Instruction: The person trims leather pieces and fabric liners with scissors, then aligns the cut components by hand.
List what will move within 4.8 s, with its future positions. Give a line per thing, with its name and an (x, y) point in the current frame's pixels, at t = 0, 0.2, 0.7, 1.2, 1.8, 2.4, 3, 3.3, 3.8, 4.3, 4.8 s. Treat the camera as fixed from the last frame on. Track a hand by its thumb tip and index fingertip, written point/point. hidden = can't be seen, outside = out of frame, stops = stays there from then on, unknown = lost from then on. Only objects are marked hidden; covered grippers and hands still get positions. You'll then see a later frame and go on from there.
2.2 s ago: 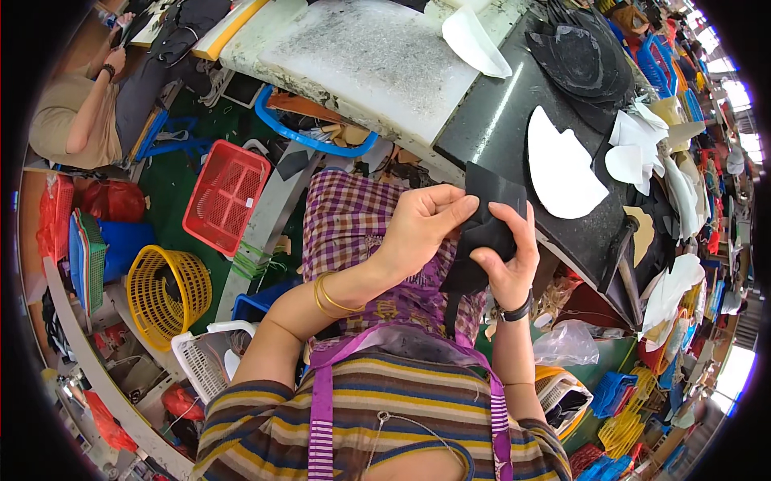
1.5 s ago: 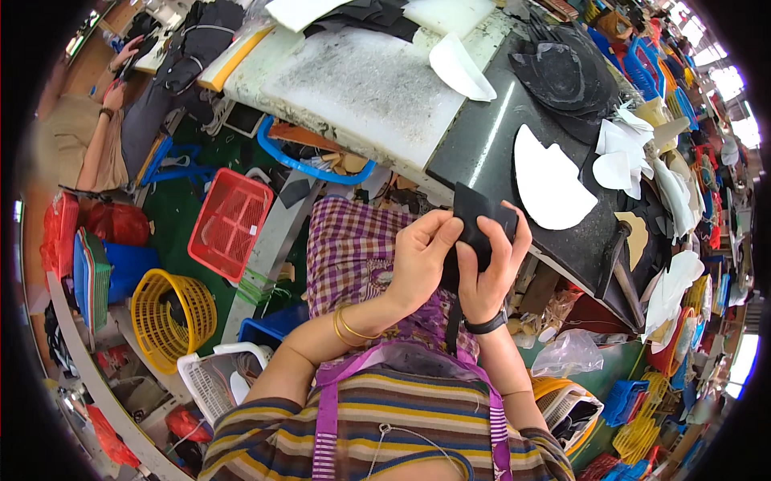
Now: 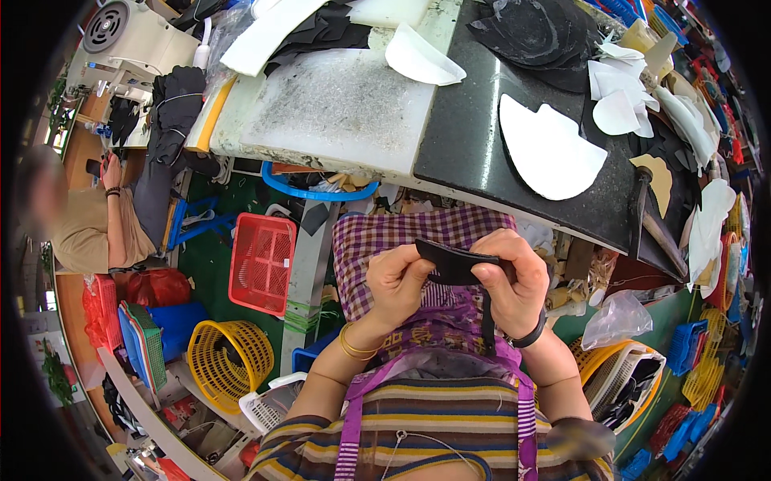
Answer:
long black leather piece with grey liner: (458, 277) (457, 250) (439, 253) (439, 270) (465, 266) (510, 224) (491, 245) (489, 268) (455, 289) (461, 298) (455, 280)
small black notched leather piece: (458, 259) (458, 268) (448, 265) (439, 262) (466, 252) (505, 210) (480, 230) (481, 247) (446, 276) (453, 286) (446, 270)
red-handled scissors: hidden hidden hidden hidden hidden hidden hidden hidden (691, 235) (543, 253) (527, 271)
left hand: (431, 257)/(433, 250) (438, 258)/(442, 251) (431, 295)/(433, 297) (419, 263)/(428, 252) (466, 247)/(464, 238) (498, 207)/(498, 192) (477, 230)/(471, 208) (484, 248)/(474, 230) (450, 279)/(433, 263) (453, 288)/(437, 270) (448, 284)/(446, 261)
right hand: (466, 268)/(476, 255) (468, 274)/(478, 260) (471, 298)/(472, 289) (460, 276)/(462, 262) (591, 234)/(595, 210) (703, 227)/(702, 205) unknown

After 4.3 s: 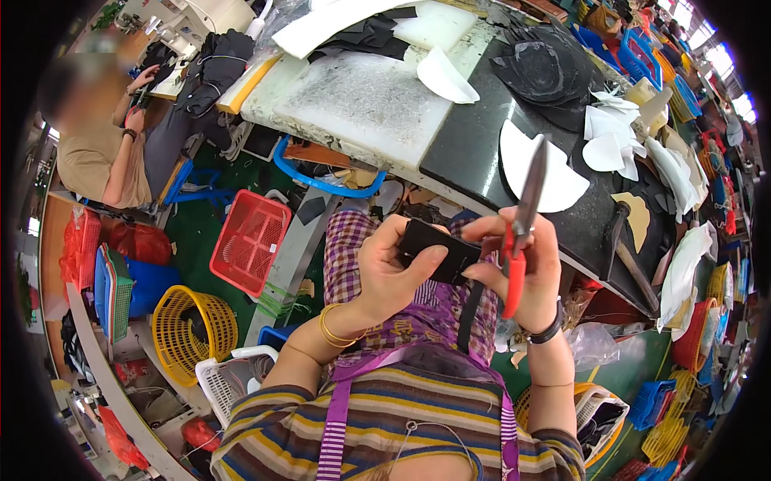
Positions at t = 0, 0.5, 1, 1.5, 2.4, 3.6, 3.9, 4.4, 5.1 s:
long black leather piece with grey liner: (446, 260) (443, 248) (430, 223) (424, 227) (422, 214) (479, 343) (478, 349) (567, 357) (657, 422)
red-handled scissors: (520, 231) (505, 250) (522, 250) (536, 244) (508, 257) (520, 364) (527, 366) (612, 369) (625, 470)
left hand: (440, 249)/(429, 233) (436, 249)/(437, 231) (442, 271)/(437, 252) (450, 283)/(457, 275) (437, 251)/(450, 240) (501, 367)/(522, 351) (501, 363)/(509, 354) (599, 352)/(602, 344) (660, 431)/(657, 429)
right hand: (468, 268)/(503, 208) (461, 258)/(492, 219) (457, 261)/(496, 223) (475, 272)/(515, 219) (474, 250)/(498, 225) (510, 372)/(539, 351) (522, 370)/(548, 350) (593, 362)/(618, 359) (625, 469)/(625, 467)

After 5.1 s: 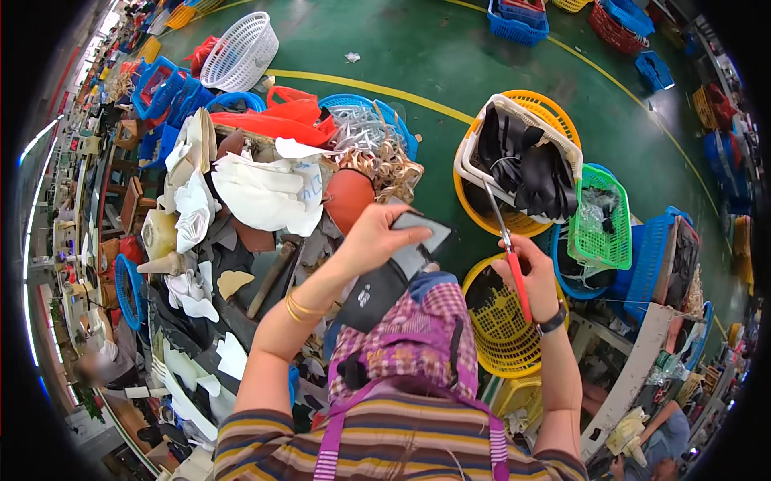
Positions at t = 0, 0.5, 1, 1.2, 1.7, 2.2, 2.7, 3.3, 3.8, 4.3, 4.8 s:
long black leather piece with grey liner: (392, 274) (438, 218) (432, 55) (423, 27) outside outside outside outside outside outside outside
red-handled scissors: (507, 244) (524, 157) (460, 42) (464, 24) (501, 5) (533, 3) (572, 4) outside outside outside outside
left hand: (427, 233)/(430, 226) (487, 178)/(485, 181) (445, 51)/(445, 55) (437, 26)/(435, 30) outside outside outside outside outside outside outside
right hand: (495, 259)/(504, 240) (504, 185)/(516, 155) (455, 45)/(461, 41) (460, 23)/(466, 26) (488, 3)/(500, 11) outside/(537, 5) outside/(570, 5) outside outside outside outside

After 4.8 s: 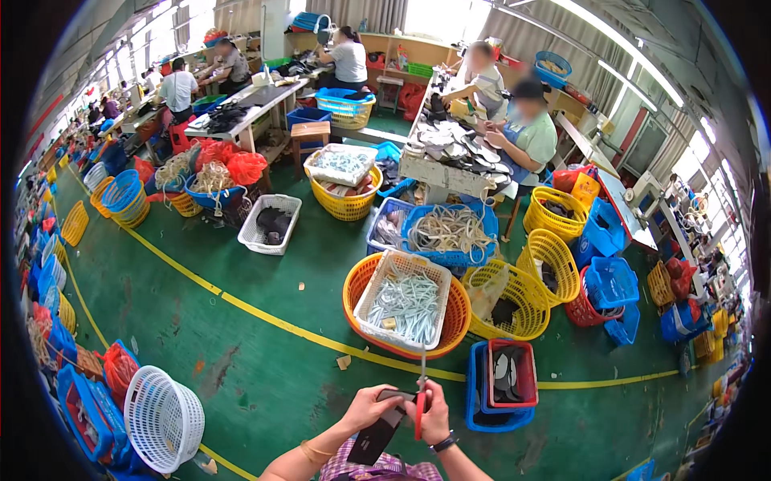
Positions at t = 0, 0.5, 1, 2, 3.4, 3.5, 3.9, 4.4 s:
long black leather piece with grey liner: (378, 430) (446, 422) outside hidden hidden hidden hidden hidden
red-handled scissors: (422, 385) (528, 430) outside hidden hidden hidden hidden hidden
left hand: (402, 398)/(401, 393) (487, 410)/(484, 407) outside unknown
right hand: (405, 403)/(424, 383) (509, 444)/(521, 429) outside unknown

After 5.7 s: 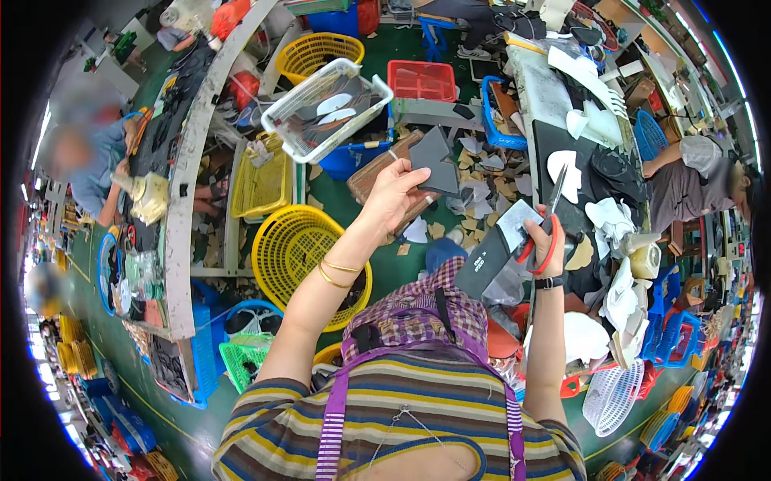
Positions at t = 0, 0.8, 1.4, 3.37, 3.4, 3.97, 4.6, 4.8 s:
long black leather piece with grey liner: (496, 250) (569, 125) (575, 119) stops
small black notched leather piece: (434, 164) (557, 106) (590, 97) (600, 91) (600, 91) (592, 100) (549, 88) (546, 79)
red-handled scissors: (547, 219) (585, 124) (603, 122) (604, 125) (603, 125) (597, 127) (601, 130) (604, 130)
left hand: (427, 169)/(426, 166) (561, 118)/(559, 119) (592, 101)/(590, 106) (606, 95)/(599, 100) (606, 96)/(599, 101) (599, 105)/(593, 111) (545, 81)/(544, 85) (537, 73)/(536, 77)
right hand: (530, 222)/(537, 207) (576, 124)/(581, 119) (593, 117)/(593, 121) (594, 122)/(604, 126) (594, 123)/(603, 126) (588, 124)/(596, 129) (599, 135)/(607, 132) (568, 96)/(568, 101)

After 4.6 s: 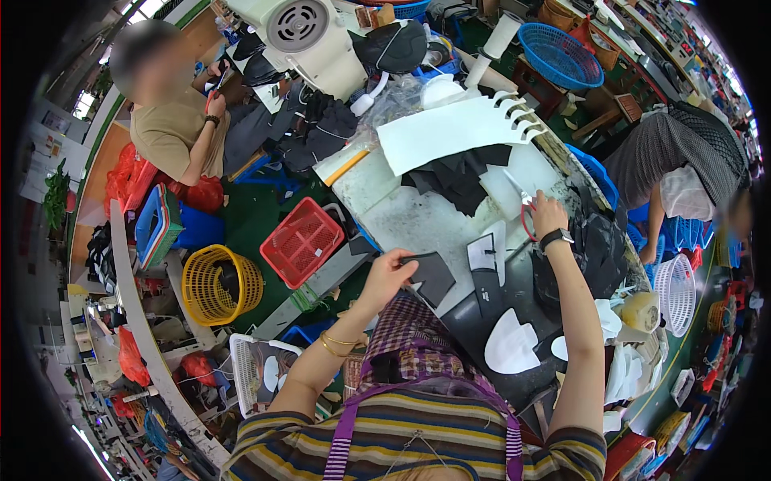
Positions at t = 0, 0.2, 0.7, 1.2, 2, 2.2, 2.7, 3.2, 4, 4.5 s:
small black notched leather piece: (430, 275) (414, 237) (425, 244) stops
small beige pattern piece: hidden hidden hidden hidden hidden hidden hidden (617, 283) (453, 327) (403, 310)
left hand: (417, 261)/(418, 257) (397, 235)/(400, 233) (410, 239)/(412, 230) (419, 226)/(417, 212) (584, 252)/(588, 251) (616, 287)/(619, 287) (575, 284)/(576, 286) (615, 267)/(614, 267) (461, 308)/(468, 315) (414, 279)/(409, 289)
right hand: (528, 212)/(535, 194) (458, 233)/(462, 224) (530, 267)/(534, 261) (602, 267)/(598, 272) (614, 280)/(610, 282) (613, 277)/(609, 279) (616, 275)/(611, 278) (626, 289)/(624, 288) (462, 321)/(461, 296) (421, 301)/(422, 286)

